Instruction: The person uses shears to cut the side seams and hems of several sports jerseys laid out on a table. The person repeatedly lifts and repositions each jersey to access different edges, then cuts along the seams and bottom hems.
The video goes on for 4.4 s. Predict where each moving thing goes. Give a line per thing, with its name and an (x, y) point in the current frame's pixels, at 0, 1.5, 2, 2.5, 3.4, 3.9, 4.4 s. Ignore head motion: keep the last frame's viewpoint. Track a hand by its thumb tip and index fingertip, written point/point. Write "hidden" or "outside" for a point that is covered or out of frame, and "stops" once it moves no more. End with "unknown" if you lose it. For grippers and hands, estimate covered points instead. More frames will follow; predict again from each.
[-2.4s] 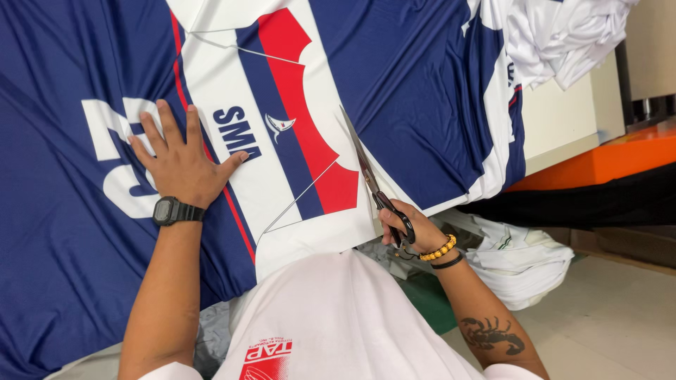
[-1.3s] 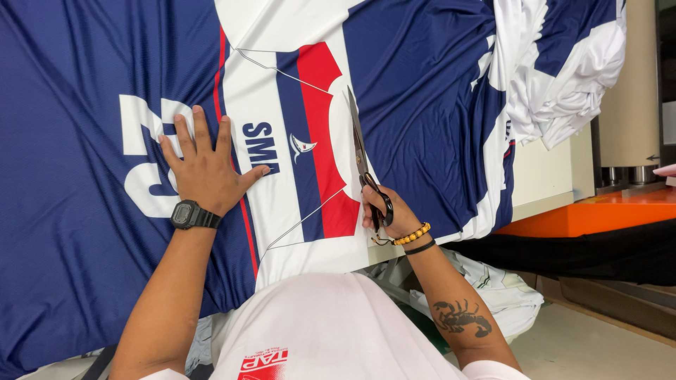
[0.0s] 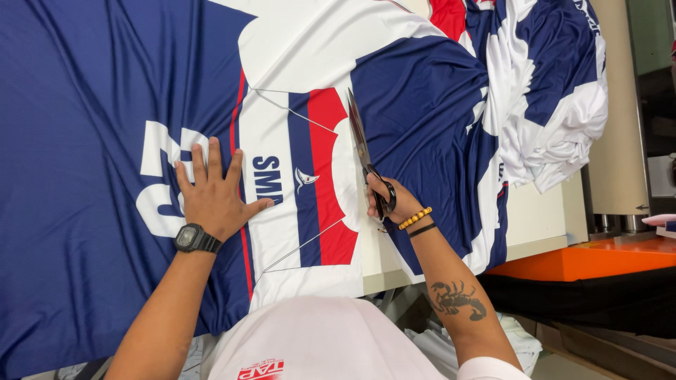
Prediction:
black-handled shears: (368, 167) (341, 123) (339, 84) (340, 68) (331, 64) (336, 14) (336, 19)
navy, white and red number 29 jersey panel: (169, 174) (157, 143) (166, 122) (153, 102) (156, 117) (135, 105) (140, 133)
left hand: (271, 204)/(238, 151) (358, 284)/(369, 242) (358, 287)/(371, 257) (333, 217)/(340, 200) (179, 108)/(117, 59) (182, 126)/(120, 78) (93, 124)/(11, 93)
right hand: (371, 172)/(371, 190) (342, 120)/(340, 147) (332, 77)/(338, 105) (344, 64)/(341, 95) (328, 60)/(329, 90) (338, 9)/(337, 47) (324, 39)/(339, 64)

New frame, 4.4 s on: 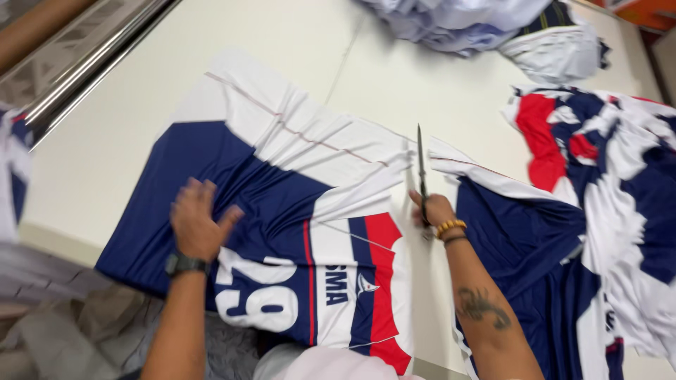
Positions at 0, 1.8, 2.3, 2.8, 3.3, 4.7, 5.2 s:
black-handled shears: (423, 182) (173, 273) (257, 224) (329, 182) (340, 232) outside (466, 322)
navy, white and red number 29 jersey panel: (264, 227) outside outside outside hidden hidden hidden
long fabric sheet of printed jersey panels (numbers 24 and 25): (576, 232) (576, 232) (576, 232) (576, 232) (576, 232) (419, 267) (378, 269)
left hand: (237, 212)/(204, 182) outside unknown
right hand: (410, 192)/(417, 212) (184, 299)/(183, 272) unknown

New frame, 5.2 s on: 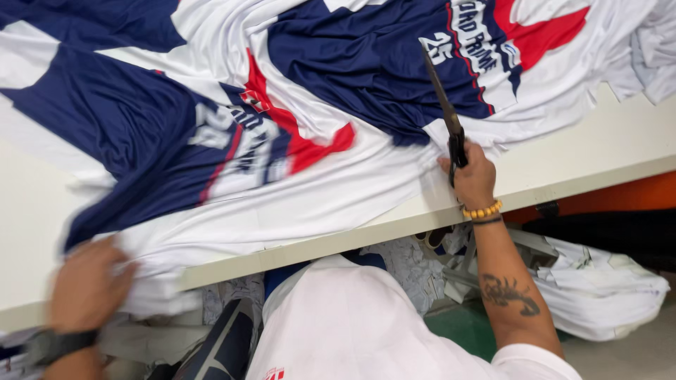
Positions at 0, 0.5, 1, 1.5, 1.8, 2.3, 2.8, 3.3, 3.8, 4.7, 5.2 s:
black-handled shears: (449, 116) (408, 223) (401, 285) (385, 251) (388, 260) (396, 263) (390, 260) (376, 256) (392, 273) (370, 226) (365, 215)
long fabric sheet of printed jersey panels (numbers 24 and 25): (306, 116) (293, 130) (326, 137) (338, 137) (334, 137) (336, 142) (327, 139) (326, 143) (328, 142) (329, 127) (322, 119)
left hand: (141, 264)/(129, 258) (303, 219)/(292, 198) (327, 209)/(323, 206) (345, 234)/(341, 232) (354, 259)/(352, 258) (363, 274)/(360, 267) (301, 235)/(252, 203) (316, 240)/(274, 203) (345, 232)/(336, 217) (350, 230)/(347, 228) (350, 232)/(348, 228)
right hand: (439, 158)/(458, 147) (410, 263)/(405, 252) (419, 321)/(409, 323) (388, 281)/(392, 285) (396, 291)/(398, 296) (409, 300)/(407, 301) (403, 295)/(406, 298) (384, 286)/(386, 292) (406, 302)/(410, 314) (374, 247)/(380, 260) (365, 232)/(373, 246)

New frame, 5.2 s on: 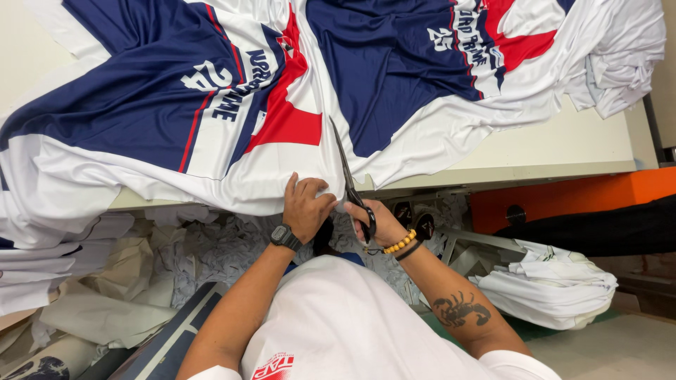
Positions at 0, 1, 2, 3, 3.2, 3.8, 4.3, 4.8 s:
black-handled shears: (350, 188) (477, 106) (387, 237) (401, 209) (391, 190) (378, 172) (373, 143) (421, 107)
long fabric sheet of printed jersey panels (numbers 24 and 25): (317, 90) (281, 73) (357, 122) (342, 97) (338, 96) (346, 96) (341, 92) (326, 66)
left hand: (334, 203)/(332, 199) (275, 180)/(273, 162) (348, 225)/(359, 215) (354, 229)/(365, 217) (354, 229)/(364, 219) (352, 230)/(364, 221) (350, 236)/(362, 221) (224, 145)/(195, 126)
right hand: (349, 203)/(355, 220) (461, 129)/(476, 118) (392, 265)/(387, 268) (415, 229)/(406, 241) (401, 208)/(399, 220) (375, 183)/(383, 200) (373, 152)/(381, 171) (422, 147)/(438, 133)

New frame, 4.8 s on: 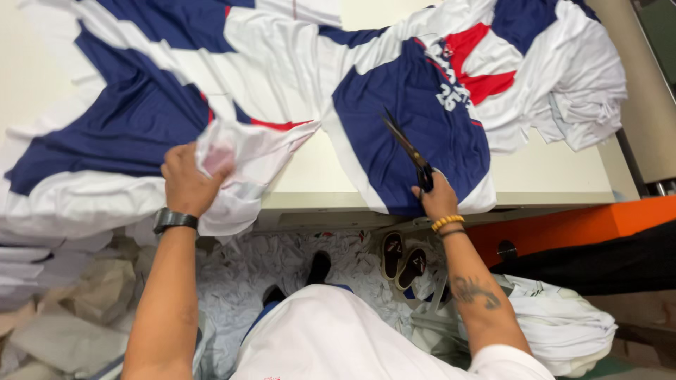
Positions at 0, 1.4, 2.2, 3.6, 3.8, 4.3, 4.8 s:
black-handled shears: (412, 153) (382, 334) (378, 303) (383, 305) (374, 292) (374, 303) (369, 290)
long fabric sheet of printed jersey panels (numbers 24 and 25): (327, 111) (370, 207) (363, 205) (357, 204) (352, 206) (353, 211) (350, 214)
left hand: (226, 174)/(202, 154) (273, 355)/(276, 339) (272, 365)/(288, 355) outside outside outside outside
right hand: (412, 189)/(427, 178) (385, 377)/(374, 368) (374, 337)/(377, 334) (383, 335)/(377, 338) (377, 317)/(369, 321) (379, 337)/(369, 343) (376, 312)/(366, 321)

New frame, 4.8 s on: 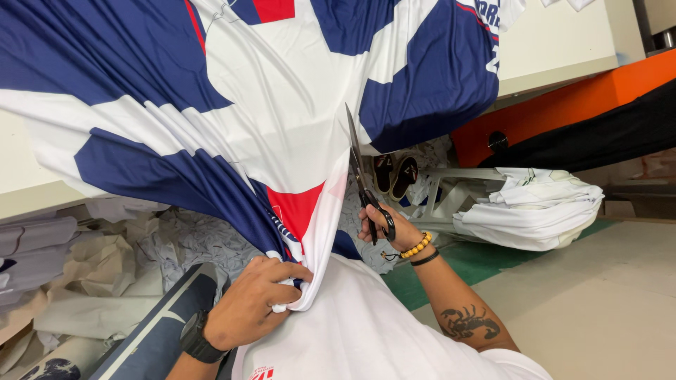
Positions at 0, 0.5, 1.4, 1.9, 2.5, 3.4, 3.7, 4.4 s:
black-handled shears: (362, 188) (368, 183) (373, 172) (359, 157) (346, 137) (371, 103) (356, 43) outside
long fabric sheet of printed jersey panels (numbers 24 and 25): (317, 100) (311, 92) (287, 82) (267, 81) (270, 75) (297, 22) (291, 20) outside
left hand: (282, 310)/(290, 308) (264, 318)/(272, 310) (266, 317)/(265, 315) (252, 324)/(254, 319) (224, 331)/(227, 327) (42, 183)/outside (197, 117)/(182, 96) (249, 81)/(244, 73)
right hand: (371, 206)/(364, 218) (378, 199)/(371, 217) (386, 185)/(375, 210) (371, 164)/(366, 191) (349, 140)/(355, 162) (371, 151)/(384, 141) (370, 80)/(378, 71) (381, 33)/(405, 18)

